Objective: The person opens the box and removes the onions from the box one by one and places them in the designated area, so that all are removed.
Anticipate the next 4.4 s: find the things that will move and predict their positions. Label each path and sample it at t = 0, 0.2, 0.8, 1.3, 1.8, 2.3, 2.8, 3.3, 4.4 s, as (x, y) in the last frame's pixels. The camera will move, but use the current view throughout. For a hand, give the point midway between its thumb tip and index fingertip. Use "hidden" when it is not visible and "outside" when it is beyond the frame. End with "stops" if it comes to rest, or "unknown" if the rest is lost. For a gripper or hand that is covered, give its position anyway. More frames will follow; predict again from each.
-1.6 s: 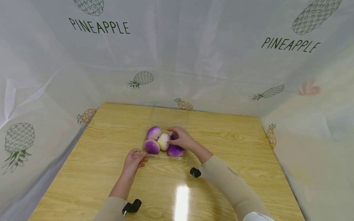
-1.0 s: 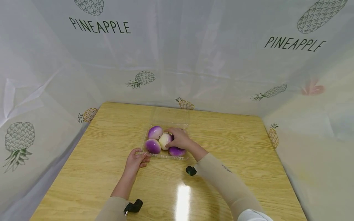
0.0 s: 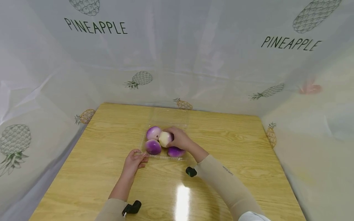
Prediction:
cream-topped onion: (166, 139) (167, 136) (178, 130) (190, 129) (199, 130) (200, 131) (196, 131) stops
right hand: (164, 139) (167, 137) (180, 131) (193, 130) (202, 132) (203, 133) (200, 133) stops

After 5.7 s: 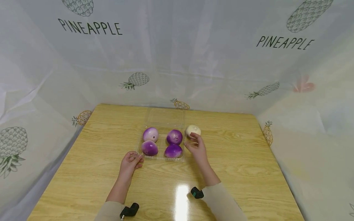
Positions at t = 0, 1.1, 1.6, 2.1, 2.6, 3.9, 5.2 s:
deep purple onion: (174, 151) (174, 151) (173, 151) (174, 150) (178, 144) (203, 133) (209, 131)
right hand: (189, 140) (174, 150) (174, 151) (174, 150) (180, 144) (206, 133) (211, 130)

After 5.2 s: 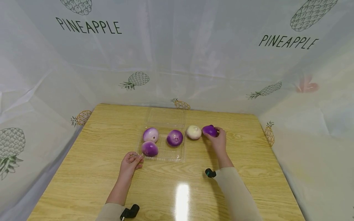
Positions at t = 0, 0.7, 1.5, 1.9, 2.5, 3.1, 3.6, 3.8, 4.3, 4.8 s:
right hand: (212, 131) (211, 133) (211, 136) (211, 137) (211, 134) (192, 136) (179, 139) (176, 139) (173, 138) (171, 139)

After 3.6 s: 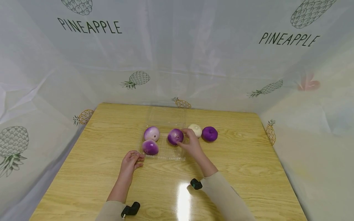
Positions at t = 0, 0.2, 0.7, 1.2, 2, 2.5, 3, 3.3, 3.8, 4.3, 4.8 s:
purple and white onion: (175, 136) (175, 136) (175, 136) (174, 136) (175, 136) (178, 132) (188, 129) (194, 129) (204, 128) (212, 129) (223, 130)
right hand: (179, 138) (177, 137) (174, 137) (172, 138) (173, 137) (177, 133) (187, 130) (194, 130) (205, 128) (215, 129) (227, 131)

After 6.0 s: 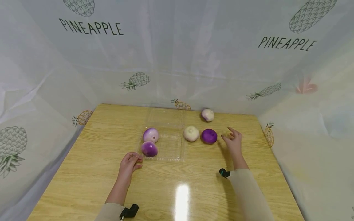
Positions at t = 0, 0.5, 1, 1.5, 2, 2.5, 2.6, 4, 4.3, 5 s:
purple and white onion: (207, 115) (207, 115) (198, 120) (197, 118) (201, 118) (211, 118) (214, 120) (226, 136) (225, 137) (223, 137)
right hand: (227, 132) (216, 123) (201, 118) (198, 120) (202, 119) (210, 119) (212, 120) (228, 137) (227, 138) (224, 137)

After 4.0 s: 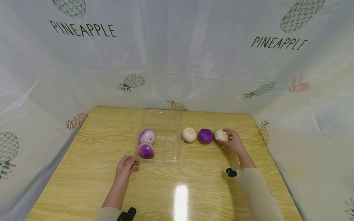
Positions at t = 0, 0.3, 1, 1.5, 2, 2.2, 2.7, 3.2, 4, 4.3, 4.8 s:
right hand: (224, 137) (223, 137) (220, 137) (220, 137) (221, 136) (222, 135) (209, 131) (190, 134) (165, 135) (159, 135) (150, 135)

